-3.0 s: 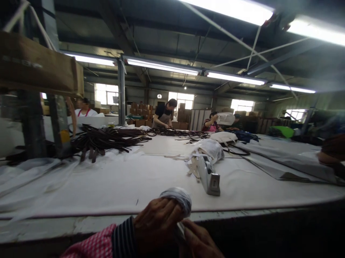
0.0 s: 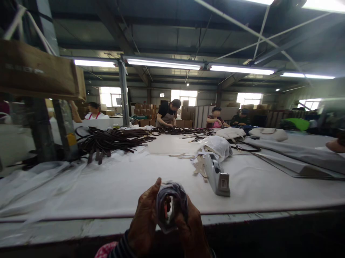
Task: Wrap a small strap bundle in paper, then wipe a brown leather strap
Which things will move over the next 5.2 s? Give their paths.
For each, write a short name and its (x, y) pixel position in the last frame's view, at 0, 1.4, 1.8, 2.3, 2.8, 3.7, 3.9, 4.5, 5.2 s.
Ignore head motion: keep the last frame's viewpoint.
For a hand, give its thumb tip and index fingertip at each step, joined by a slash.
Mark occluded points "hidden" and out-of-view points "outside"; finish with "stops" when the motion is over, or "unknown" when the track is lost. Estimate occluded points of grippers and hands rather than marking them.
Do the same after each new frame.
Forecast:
coiled strap bundle in white wrapping: (171, 206) (153, 186) (155, 183) (158, 177) (156, 179) (155, 181) (154, 179) (143, 169) (144, 173)
small tan paper strip: (176, 156) (176, 156) (176, 156) (176, 156) (176, 156) (174, 156) (170, 155) (157, 166) (153, 176)
left hand: (162, 179)/(167, 193) (148, 193)/(154, 189) (157, 191)/(154, 192) (161, 189)/(159, 188) (158, 188)/(160, 187) (157, 190)/(157, 189) (156, 187)/(156, 186) (143, 166)/(144, 167) (140, 168)/(143, 167)
right hand: (175, 215)/(176, 195) (158, 192)/(158, 188) (158, 192)/(157, 185) (161, 190)/(161, 185) (163, 182)/(164, 177) (176, 157)/(178, 157) (174, 154)/(174, 155) (159, 168)/(159, 171) (160, 180)/(157, 178)

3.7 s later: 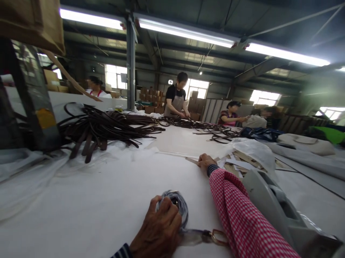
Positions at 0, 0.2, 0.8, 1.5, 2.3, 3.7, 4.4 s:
coiled strap bundle in white wrapping: (174, 209) (174, 208) (157, 191) (159, 200) (180, 224) (181, 204) (186, 209)
small tan paper strip: (194, 160) (191, 160) (184, 190) (173, 207) (176, 219) (182, 213) (181, 207)
left hand: (178, 229)/(179, 226) (177, 225)/(178, 225) (158, 187)/(158, 185) (154, 191)/(157, 187) (177, 213)/(181, 205) (187, 198)/(183, 194) (194, 206)/(185, 216)
right hand: (196, 162)/(199, 162) (198, 159)/(198, 161) (192, 201)/(189, 202) (189, 219)/(182, 214) (194, 230)/(199, 231) (188, 221)/(188, 227) (188, 214)/(187, 222)

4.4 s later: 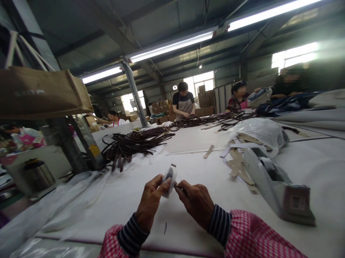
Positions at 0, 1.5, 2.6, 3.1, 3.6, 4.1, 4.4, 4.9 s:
coiled strap bundle in white wrapping: (169, 181) (161, 182) (164, 190) (163, 196) (162, 190) (162, 189) (161, 189) (165, 192)
small tan paper strip: (176, 186) (171, 200) (170, 197) (167, 193) (167, 194) (166, 197) (166, 199) (165, 201)
left hand: (173, 178)/(171, 186) (168, 179)/(163, 187) (169, 197)/(172, 196) (166, 192)/(168, 190) (170, 198)/(165, 194) (172, 200)/(173, 197) (169, 197)/(170, 199) (167, 205)/(169, 199)
right hand: (177, 187)/(179, 193) (177, 202)/(168, 205) (172, 199)/(171, 205) (171, 197)/(169, 192) (167, 197)/(169, 196) (170, 193)/(168, 198) (168, 195)/(162, 197) (177, 210)/(165, 199)

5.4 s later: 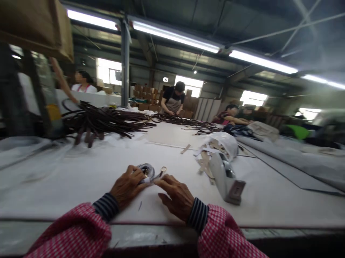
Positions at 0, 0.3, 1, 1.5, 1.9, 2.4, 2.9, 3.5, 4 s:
coiled strap bundle in white wrapping: (146, 173) (147, 173) (146, 173) (145, 170) (143, 166) stops
small tan paper strip: (147, 181) (148, 180) (147, 179) (146, 175) (145, 169) (145, 169) (143, 169) stops
piece of clear tape: hidden hidden (239, 177) (241, 188) (196, 180) (144, 170) (145, 169) (144, 171) hidden
left hand: (148, 182)/(147, 183) (147, 181)/(146, 180) (147, 179)/(145, 179) (146, 177)/(144, 176) (143, 170)/(142, 171) (145, 171)/(141, 172) (143, 172)/(140, 173) (143, 174)/(142, 174) (142, 170)/(140, 173)
right hand: (161, 195)/(152, 185) (235, 179)/(228, 175) (241, 177)/(242, 180) (240, 189)/(244, 194) unknown

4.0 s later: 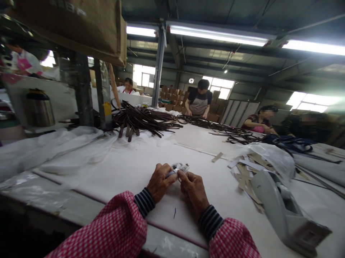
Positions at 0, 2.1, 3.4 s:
right hand: (179, 171)/(184, 185) (174, 192)/(175, 190) (174, 188)/(178, 173)

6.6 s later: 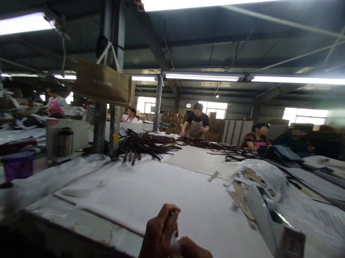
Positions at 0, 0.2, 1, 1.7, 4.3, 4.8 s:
white translucent paper sleeve: (174, 245) (178, 233) (189, 208) (190, 206) hidden hidden
brown leather strap with buckle: hidden hidden hidden hidden (183, 156) (162, 172)
left hand: (180, 210)/(180, 216) (186, 208)/(183, 215) (194, 195)/(189, 199) (193, 195)/(188, 199) (196, 176)/(196, 178) unknown

